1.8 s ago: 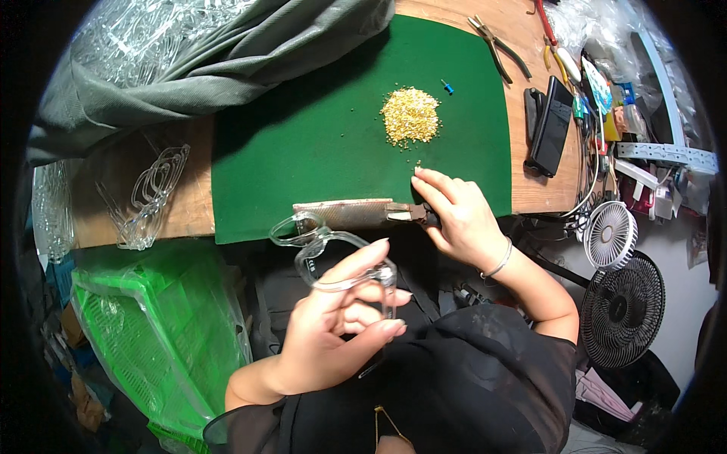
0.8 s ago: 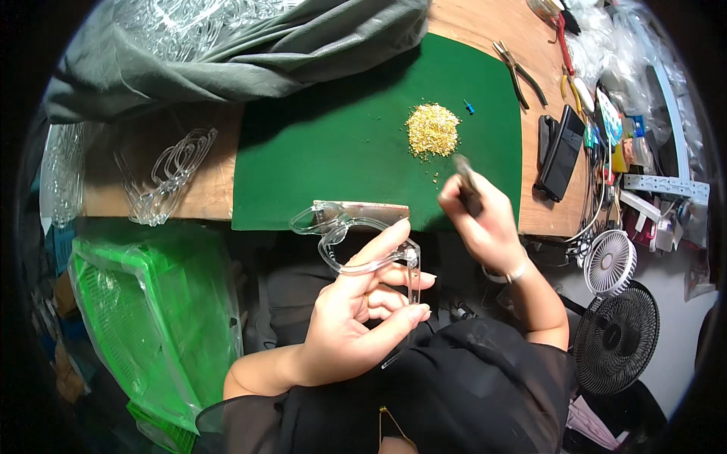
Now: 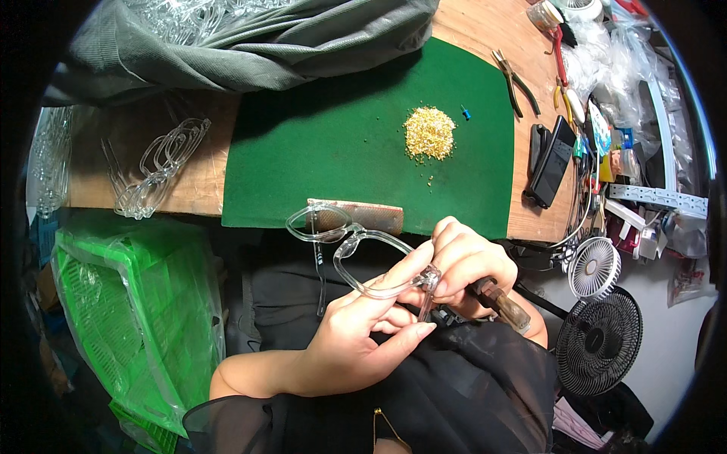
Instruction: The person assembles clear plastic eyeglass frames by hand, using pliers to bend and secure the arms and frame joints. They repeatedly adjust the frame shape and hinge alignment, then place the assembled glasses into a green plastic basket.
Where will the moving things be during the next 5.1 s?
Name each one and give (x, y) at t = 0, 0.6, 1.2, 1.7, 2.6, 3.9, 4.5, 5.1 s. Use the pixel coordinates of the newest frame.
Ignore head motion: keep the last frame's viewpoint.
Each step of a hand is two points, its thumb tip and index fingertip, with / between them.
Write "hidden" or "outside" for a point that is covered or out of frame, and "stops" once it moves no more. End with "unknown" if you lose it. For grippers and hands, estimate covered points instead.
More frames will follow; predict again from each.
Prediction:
clear plastic eyeglass frame: (354, 232) (364, 239) (358, 235) (363, 239) (366, 242) (357, 247) (325, 190) (389, 186)
rusty pliers with white padded jaw: (488, 294) (496, 297) (437, 298) (438, 304) (438, 309) (435, 223) (436, 193) (457, 298)
left hand: (418, 332)/(416, 242) (412, 342)/(414, 253) (395, 340)/(415, 271) (400, 340)/(424, 285) (397, 337)/(435, 294) (376, 316)/(376, 235) (386, 319)/(394, 281) (401, 294)/(332, 187)
right hand: (431, 302)/(436, 291) (436, 306)/(444, 286) (428, 301)/(430, 281) (430, 305)/(439, 287) (429, 305)/(440, 289) (441, 234)/(438, 197) (432, 205)/(436, 191) (409, 293)/(421, 278)

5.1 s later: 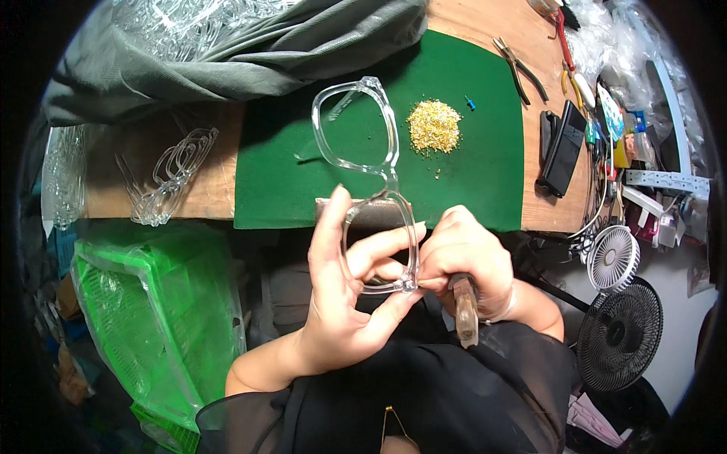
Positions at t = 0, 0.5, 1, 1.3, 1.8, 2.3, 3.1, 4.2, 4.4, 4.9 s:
clear plastic eyeglass frame: (390, 182) (403, 190) (412, 202) (415, 207) (410, 204) (417, 207) (425, 232) (441, 253) (446, 258) (450, 262)
rusty pliers with white padded jaw: (463, 293) (483, 309) (486, 316) (472, 313) (484, 319) (483, 320) (444, 294) (439, 303) stops
left hand: (408, 290)/(331, 185) (414, 299)/(352, 194) (418, 311)/(362, 201) (405, 303)/(364, 218) (415, 313)/(363, 204) (412, 312)/(363, 209) (410, 328)/(372, 230) (415, 319)/(405, 267) (415, 320)/(413, 271) (412, 323)/(418, 284)
right hand: (416, 289)/(426, 273) (421, 301)/(427, 288) (424, 315)/(429, 302) (416, 311)/(425, 297) (421, 318)/(425, 306) (419, 323)/(425, 306) (436, 295)/(435, 277) (441, 290)/(437, 278) (440, 287)/(435, 275) (440, 290)/(440, 280)

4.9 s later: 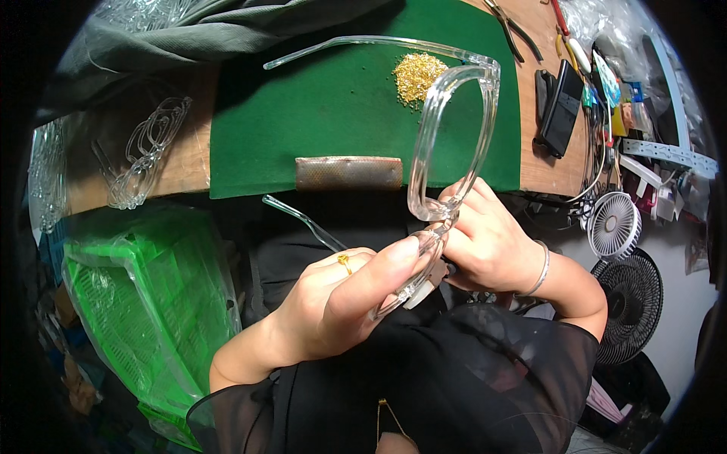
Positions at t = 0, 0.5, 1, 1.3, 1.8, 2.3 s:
clear plastic eyeglass frame: (449, 216) (430, 197) (356, 137) (307, 114) (337, 126) (363, 127)
rusty pliers with white padded jaw: (438, 272) (434, 268) (442, 184) (429, 176) (463, 142) (445, 133)
left hand: (409, 290)/(413, 240) (406, 280)/(390, 214) (387, 276)/(296, 144) (374, 260)/(246, 130) (376, 249)/(255, 130) (404, 255)/(297, 121)
right hand: (437, 252)/(437, 240) (430, 267)/(427, 245) (444, 198)/(435, 158) (438, 185)/(431, 141) (453, 155)/(453, 137) (434, 138)/(442, 130)

